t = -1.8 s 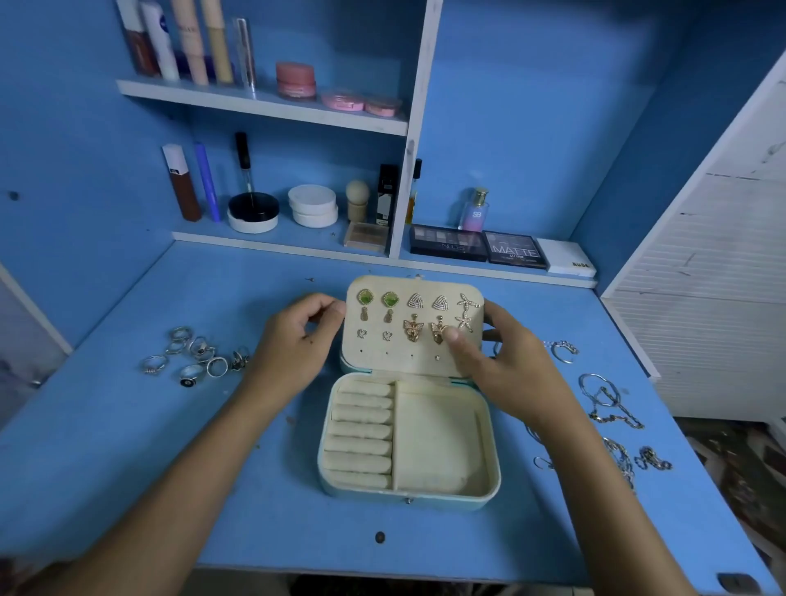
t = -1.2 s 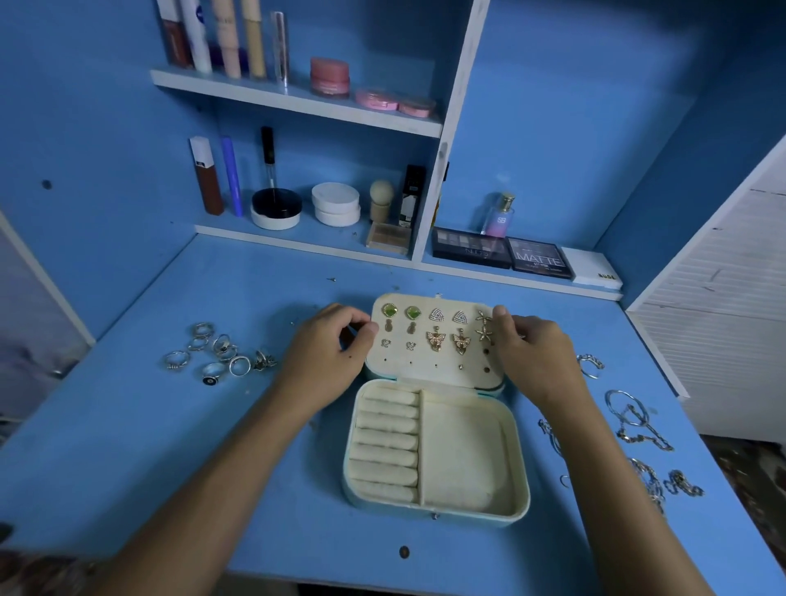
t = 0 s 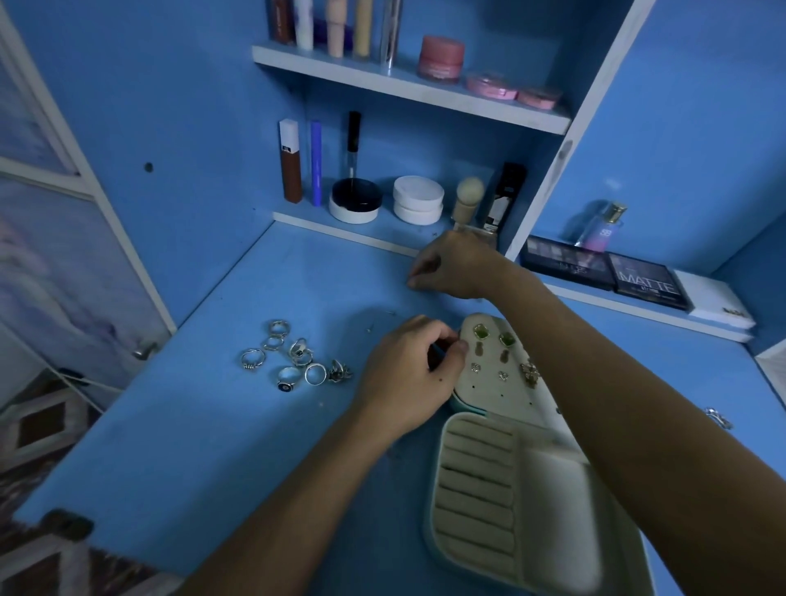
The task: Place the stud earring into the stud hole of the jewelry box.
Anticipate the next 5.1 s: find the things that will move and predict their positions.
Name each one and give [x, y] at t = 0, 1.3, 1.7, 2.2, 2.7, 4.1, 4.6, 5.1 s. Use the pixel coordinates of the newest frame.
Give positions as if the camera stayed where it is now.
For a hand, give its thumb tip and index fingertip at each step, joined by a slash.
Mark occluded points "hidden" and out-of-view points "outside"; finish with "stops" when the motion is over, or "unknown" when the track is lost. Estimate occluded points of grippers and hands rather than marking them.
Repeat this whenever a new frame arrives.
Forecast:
small silver stud earring: [409, 284] [587, 306] [590, 371] [560, 404] [552, 408] hidden hidden hidden
left hand: [463, 340]/[456, 347] [457, 344]/[459, 350] [458, 345]/[462, 351] [458, 345]/[462, 350] [458, 345]/[462, 352] [461, 348]/[463, 351] [478, 355]/[472, 363] [474, 406]/[480, 406]
right hand: [409, 281]/[411, 278] [573, 303]/[571, 297] [574, 363]/[570, 363] [547, 401]/[552, 397] [542, 407]/[544, 402] [549, 414]/[543, 411] [564, 449]/[566, 437] [610, 467]/[569, 446]

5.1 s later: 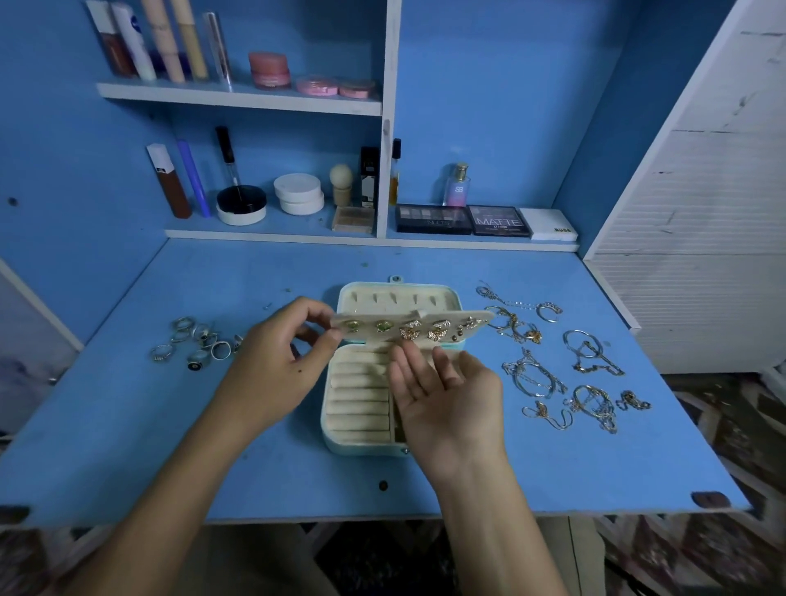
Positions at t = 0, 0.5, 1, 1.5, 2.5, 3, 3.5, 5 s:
jewelry box with hinged earring panel: [393, 348] [399, 364] stops
left hand: [339, 331]/[339, 328] [330, 268]/[341, 267] [355, 249]/[364, 247] [352, 247]/[358, 253] [381, 263]/[389, 261] [407, 310]/[409, 315] [406, 331]/[410, 332] [410, 335]/[412, 338]

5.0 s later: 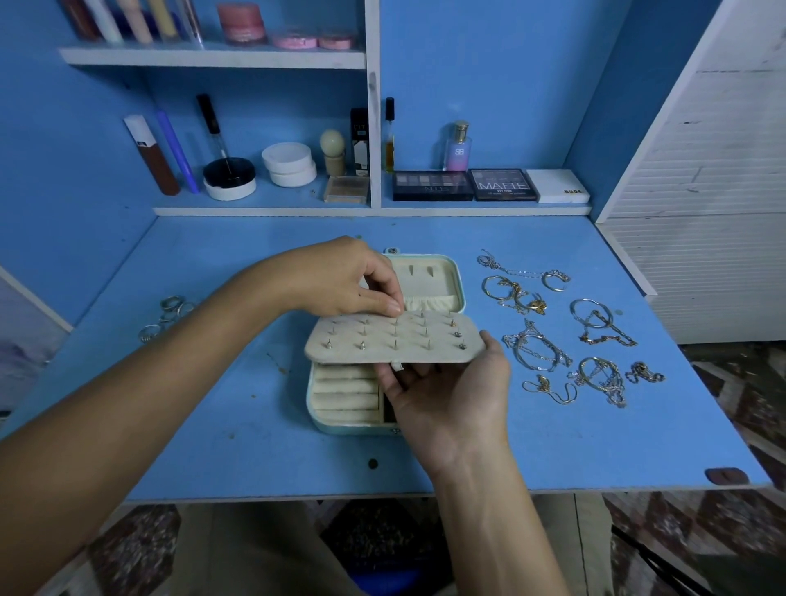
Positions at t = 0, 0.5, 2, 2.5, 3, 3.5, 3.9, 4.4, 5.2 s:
jewelry box with hinged earring panel: [392, 340] [392, 339] [391, 341] [391, 341] [397, 343] [391, 327] [391, 323] stops
left hand: [401, 309]/[404, 311] [398, 306]/[398, 310] [393, 317]/[396, 316] [398, 303]/[398, 308] [385, 378]/[381, 342] [379, 291]/[372, 282] [372, 252]/[361, 251] [363, 217]/[364, 222] [349, 252]/[348, 236]
right hand: [471, 323]/[421, 298] [470, 323]/[423, 299] [470, 323]/[424, 296] [474, 324]/[426, 298] [481, 323]/[421, 297] [485, 326]/[428, 323] [566, 259]/[512, 273] [478, 187]/[436, 205] [453, 220]/[424, 230]

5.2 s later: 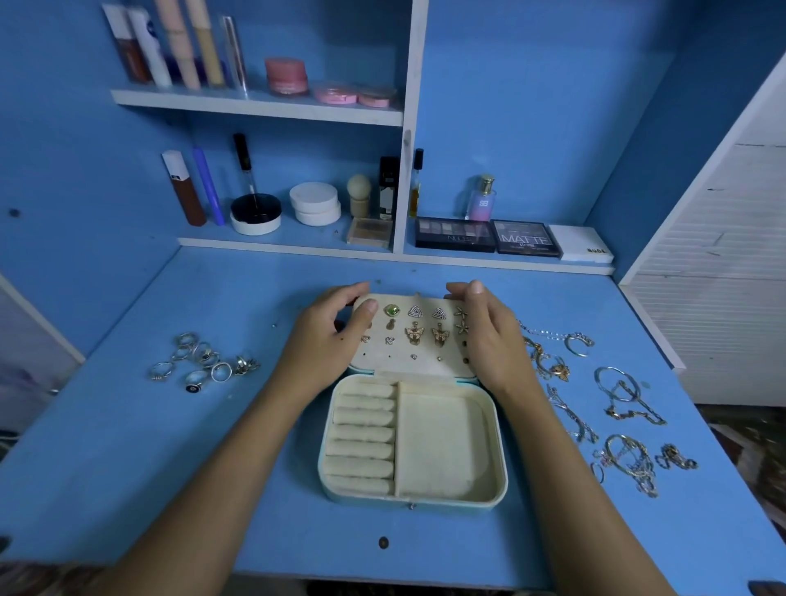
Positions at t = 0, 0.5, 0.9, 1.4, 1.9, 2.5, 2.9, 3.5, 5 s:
small silver stud earring: hidden hidden hidden hidden [373, 323] [388, 355] [390, 351] hidden hidden
left hand: [371, 302]/[370, 285] [305, 304]/[292, 297] [290, 303]/[299, 308] [296, 289]/[302, 288] [366, 329]/[377, 318] [388, 356]/[387, 333] [390, 348]/[385, 327] [390, 346]/[371, 313] [392, 346]/[370, 313]
right hand: [480, 280]/[447, 285] [484, 281]/[449, 284] [483, 280]/[450, 283] [486, 280]/[450, 283] [486, 280]/[451, 283] [487, 279]/[452, 283] [487, 281]/[459, 279] [491, 284]/[464, 278] [380, 280]/[374, 273]

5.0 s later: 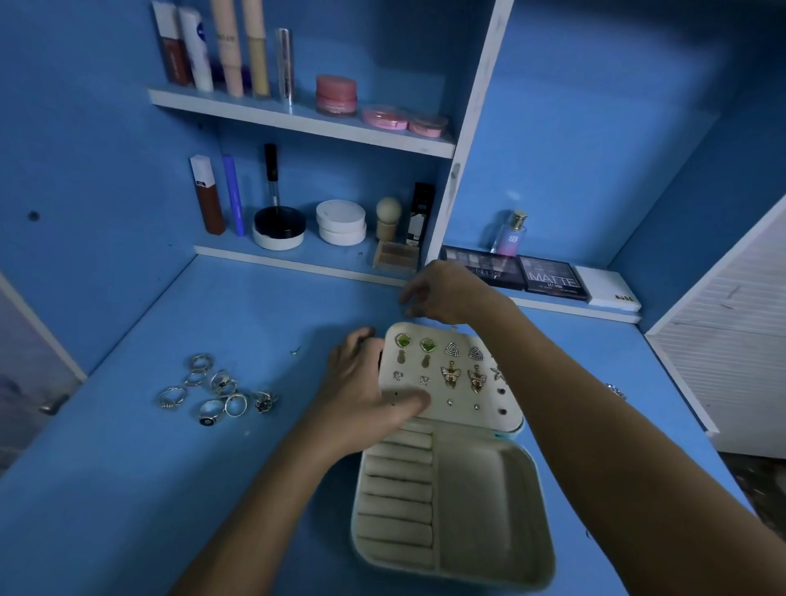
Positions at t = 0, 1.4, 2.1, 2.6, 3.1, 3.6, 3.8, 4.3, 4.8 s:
jewelry box with hinged earring panel: [448, 425] [449, 441] [450, 446] [450, 447] [450, 445] [449, 446] [448, 446] [449, 448] [451, 431]
left hand: [426, 390]/[402, 351] [407, 435]/[405, 395] [370, 436]/[402, 403] [372, 436]/[402, 401] [379, 438]/[401, 401] [381, 439]/[401, 406] [376, 438]/[398, 406] [379, 440]/[396, 404] [422, 421]/[383, 393]
right hand: [407, 311]/[400, 303] [496, 342]/[488, 334] [446, 403]/[425, 397] [436, 410]/[430, 390] [438, 412]/[432, 393] [433, 412]/[423, 397] [432, 412]/[424, 395] [430, 408]/[422, 394] [522, 317]/[509, 326]

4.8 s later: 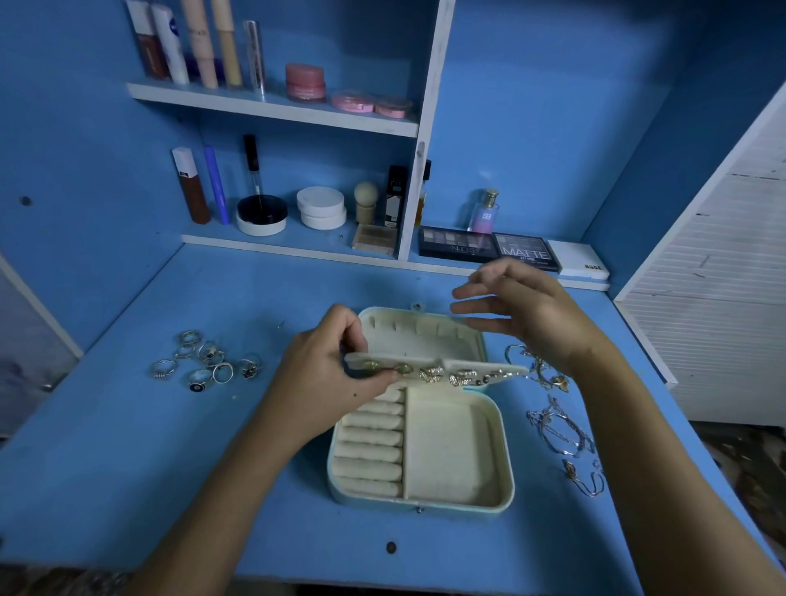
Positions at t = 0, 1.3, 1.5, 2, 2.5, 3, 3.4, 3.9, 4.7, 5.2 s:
small silver stud earring: [280, 324] hidden hidden hidden [355, 342] [371, 355] [373, 357] [372, 356] hidden hidden
left hand: [394, 376]/[356, 351] [296, 313]/[284, 315] [299, 321]/[282, 324] [278, 318]/[281, 329] [344, 349]/[351, 341] [361, 361]/[370, 353] [364, 365]/[374, 357] [348, 325]/[357, 314] [374, 354]/[365, 340] [372, 352]/[367, 341]
right hand: [483, 279]/[471, 288] [499, 301]/[467, 299] [499, 301]/[466, 301] [500, 301]/[466, 300] [499, 300]/[466, 298] [499, 301]/[467, 298] [499, 300]/[466, 298] [504, 298]/[469, 296] [507, 275]/[460, 300] [401, 258]/[397, 264]

